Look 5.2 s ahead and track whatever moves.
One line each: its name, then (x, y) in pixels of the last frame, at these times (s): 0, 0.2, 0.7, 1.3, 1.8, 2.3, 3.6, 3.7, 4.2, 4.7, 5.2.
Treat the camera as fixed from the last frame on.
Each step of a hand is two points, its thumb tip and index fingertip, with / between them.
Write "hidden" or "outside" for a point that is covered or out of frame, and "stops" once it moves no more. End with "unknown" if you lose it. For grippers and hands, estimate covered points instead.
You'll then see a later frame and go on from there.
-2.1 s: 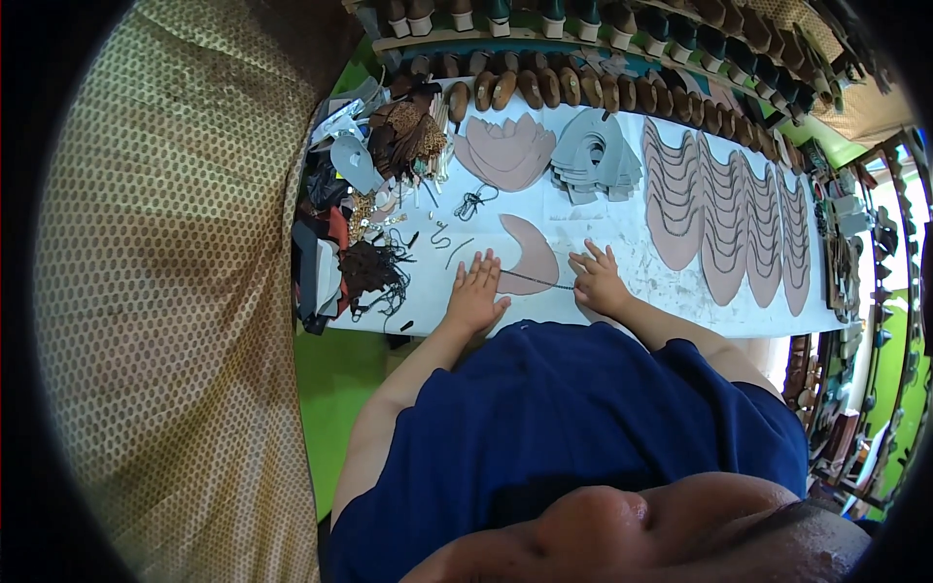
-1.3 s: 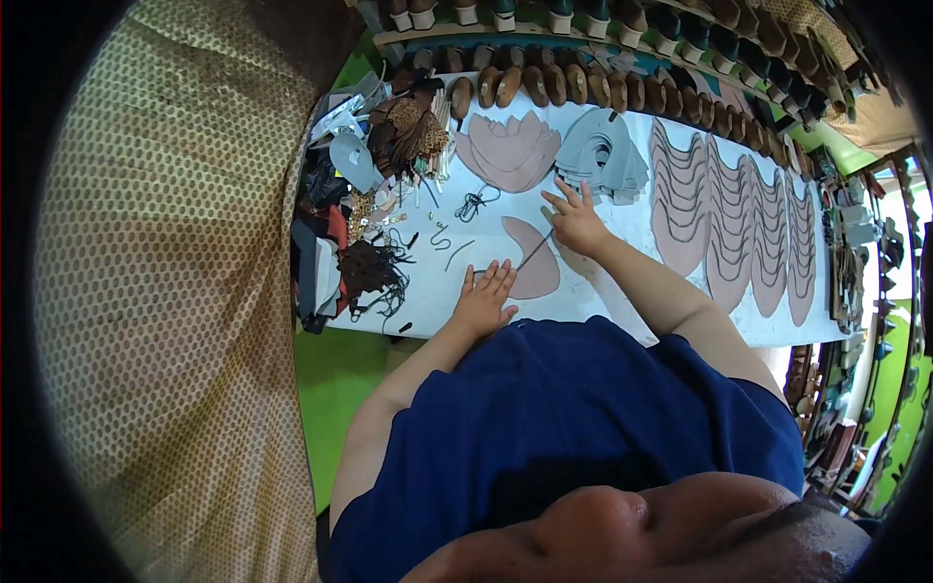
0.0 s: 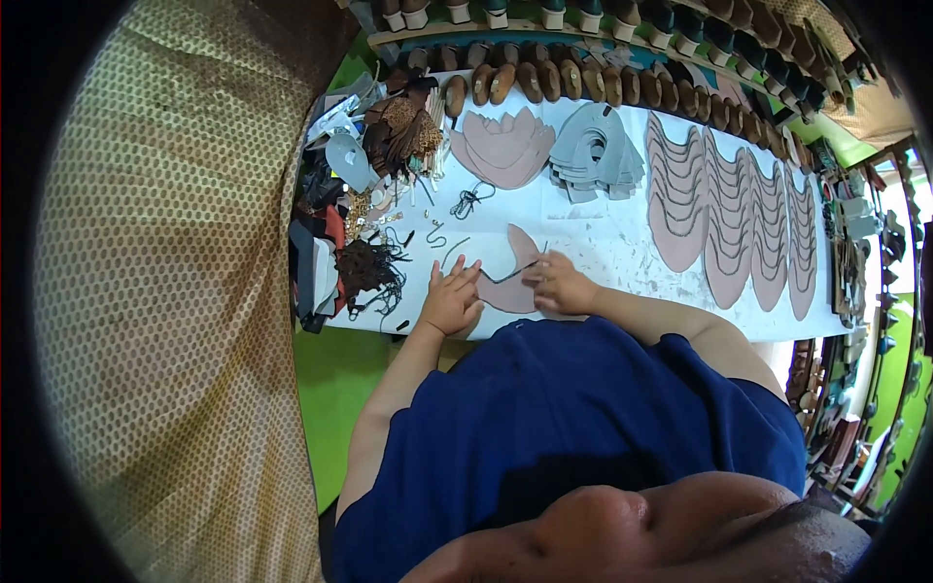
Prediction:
pink U-shaped shoe upper piece: (515, 293) (525, 291) (525, 291) (525, 291) (505, 274) (528, 299) (541, 296) stops
thin dark strip: (506, 278) (514, 272) (516, 270) (516, 269) (518, 271) (520, 273) (523, 283) (523, 283) (531, 280) (538, 269) (537, 265)
left hand: (481, 306)/(473, 297) (503, 309)/(503, 274) unknown
right hand: (539, 304)/(533, 295) (554, 251)/(548, 243) (548, 237)/(547, 234) (538, 234)/(537, 228) (526, 262)/(526, 253) (550, 283)/(556, 283) (565, 248)/(567, 245) (561, 248)/(562, 244) (560, 254)/(556, 249) (548, 249)/(538, 232) (539, 248)/(525, 235)

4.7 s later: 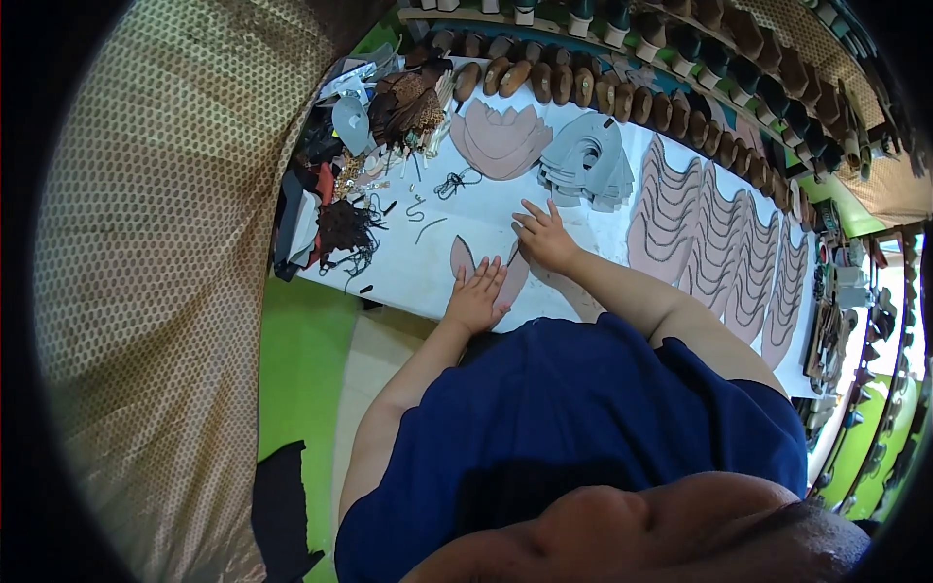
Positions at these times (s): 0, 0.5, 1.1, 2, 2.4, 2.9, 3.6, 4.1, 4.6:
thin dark strip: (509, 262) (508, 259) (512, 249) (514, 244) (486, 265) stops
left hand: (506, 306)/(503, 267) (507, 301)/(507, 266) (512, 293)/(509, 258) (517, 285)/(516, 249) (457, 276)/(437, 240) stops
right hand: (524, 245)/(517, 227) (515, 243)/(504, 227) (520, 242)/(510, 225) (521, 248)/(516, 233) (531, 243)/(525, 234) (529, 231)/(527, 206) (502, 294)/(490, 251) (472, 288)/(457, 245) (490, 277)/(478, 234)

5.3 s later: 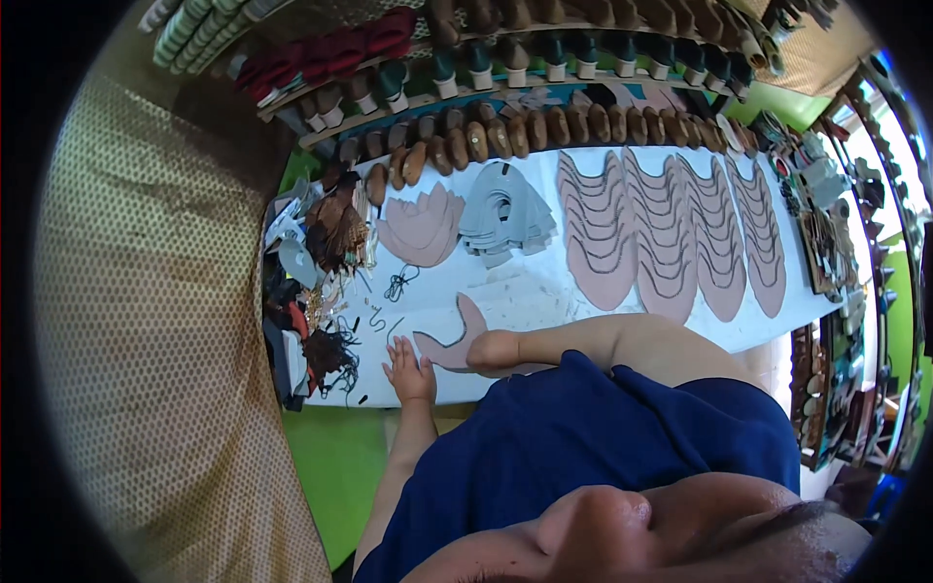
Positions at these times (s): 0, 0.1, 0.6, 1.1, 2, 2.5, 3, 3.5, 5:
pink U-shaped shoe upper piece: (459, 351) (466, 335) (622, 206) (609, 313) stops
thin dark strip: (452, 344) (464, 341) (531, 322) (607, 299) stops
pink U-shaped shoe upper piece: (423, 246) (423, 246) (423, 246) (423, 246) (423, 244) (423, 197) (416, 224) (416, 208) (490, 331)
right hand: (483, 368)/(475, 361) (473, 340)/(470, 333) (623, 220)/(604, 206) (611, 339)/(603, 326) (430, 250)/(425, 240) (443, 185)/(442, 181) (431, 227)/(430, 224) (439, 192)/(442, 191) (441, 333)/(438, 328)

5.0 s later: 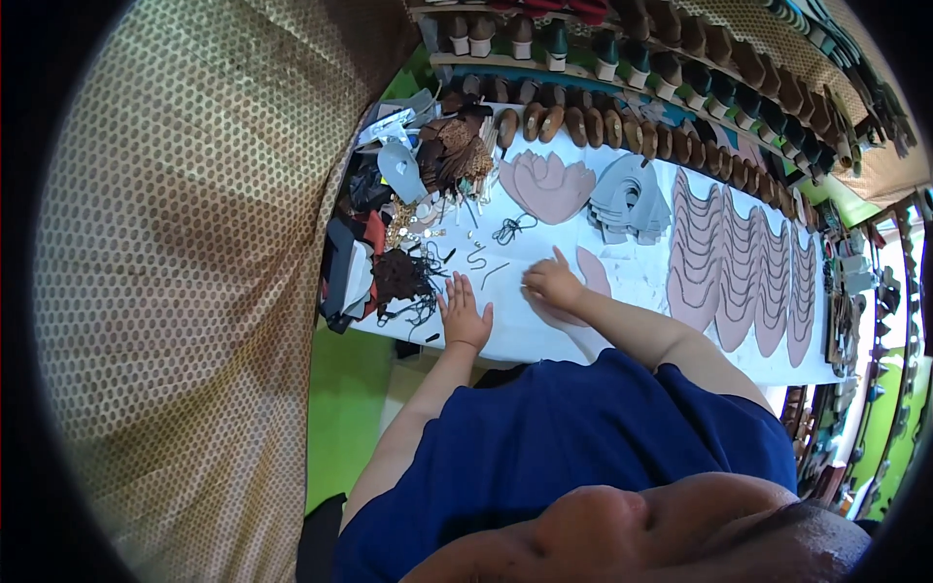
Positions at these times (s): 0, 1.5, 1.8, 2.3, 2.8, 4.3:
thin dark strip: hidden (516, 194) (529, 194) (610, 276) (585, 296) (584, 288)
right hand: (531, 292)/(528, 286) (515, 173)/(517, 172) (538, 157)/(542, 156) (616, 242)/(619, 240) (545, 289)/(546, 286) (587, 279)/(585, 276)

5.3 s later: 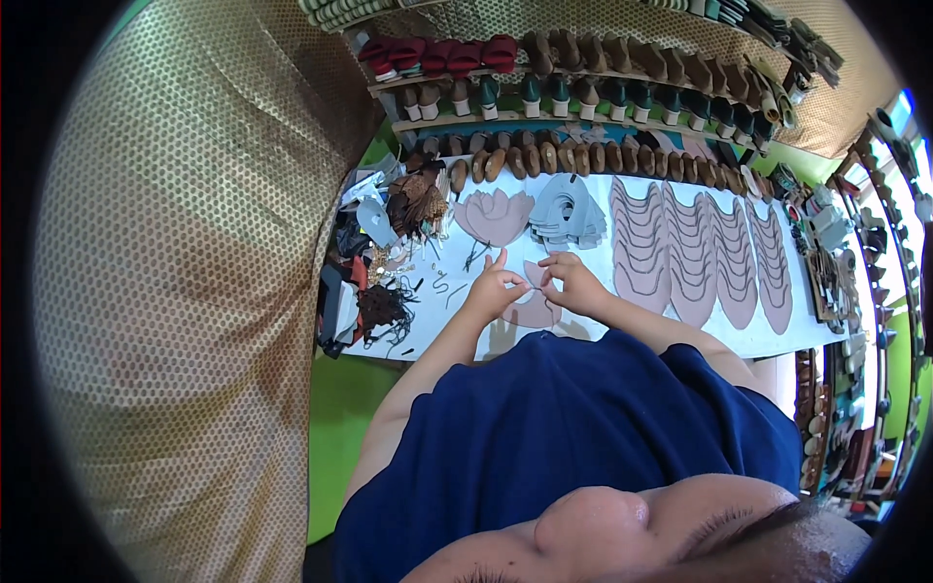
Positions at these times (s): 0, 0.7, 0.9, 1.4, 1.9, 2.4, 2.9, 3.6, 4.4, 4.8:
thin dark strip: (535, 287) (590, 290) (608, 296) (549, 304) (543, 301) (530, 299) (538, 300) (533, 320) stops
left hand: (527, 290)/(526, 285) (502, 280)/(484, 262) (488, 313)/(464, 292) (502, 331)/(486, 301) (502, 331)/(491, 301) unknown
right hand: (546, 294)/(545, 284) (591, 256)/(595, 252) (590, 272)/(592, 268) (504, 310)/(505, 306) (501, 302)/(501, 302) (537, 285)/(536, 283) (578, 307)/(579, 303) (568, 331)/(568, 332) (574, 329)/(576, 330) (575, 322)/(576, 320)

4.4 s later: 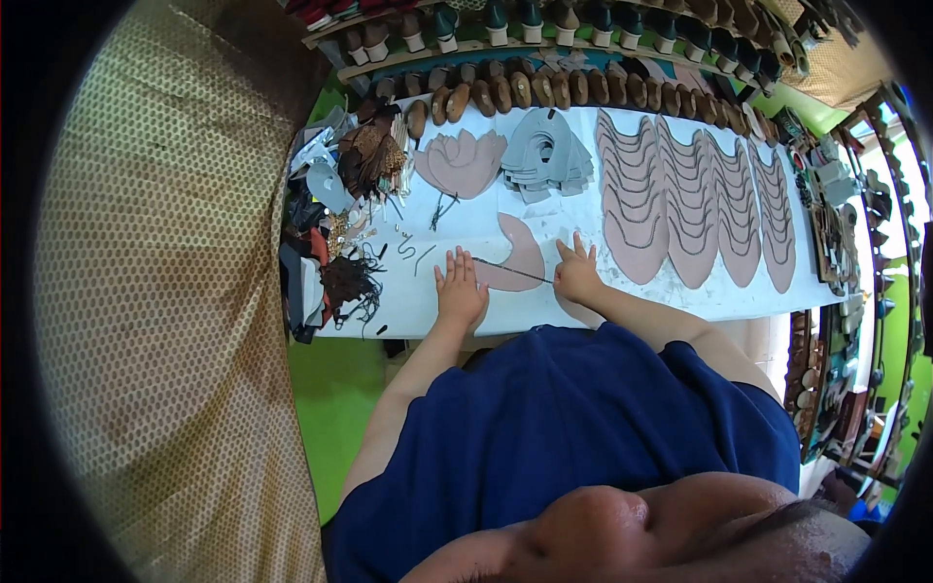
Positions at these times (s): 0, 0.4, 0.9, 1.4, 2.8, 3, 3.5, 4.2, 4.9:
pink U-shaped shoe upper piece: (522, 268) (522, 268) (522, 268) (522, 268) (516, 275) (503, 299) (516, 298) stops
left hand: (482, 284)/(464, 252) (498, 293)/(494, 261) (495, 292)/(496, 263) (516, 292)/(509, 257) (495, 289)/(491, 289) (477, 302)/(474, 299) (516, 313)/(508, 274) (513, 313)/(510, 276) (518, 303)/(514, 266)
right hand: (560, 283)/(563, 284) (562, 276)/(562, 273) (557, 245)/(555, 240) (552, 241)/(549, 230) (542, 277)/(533, 270) (529, 308)/(518, 300) (546, 254)/(539, 246) (526, 240)/(524, 234) (517, 238)/(512, 226)

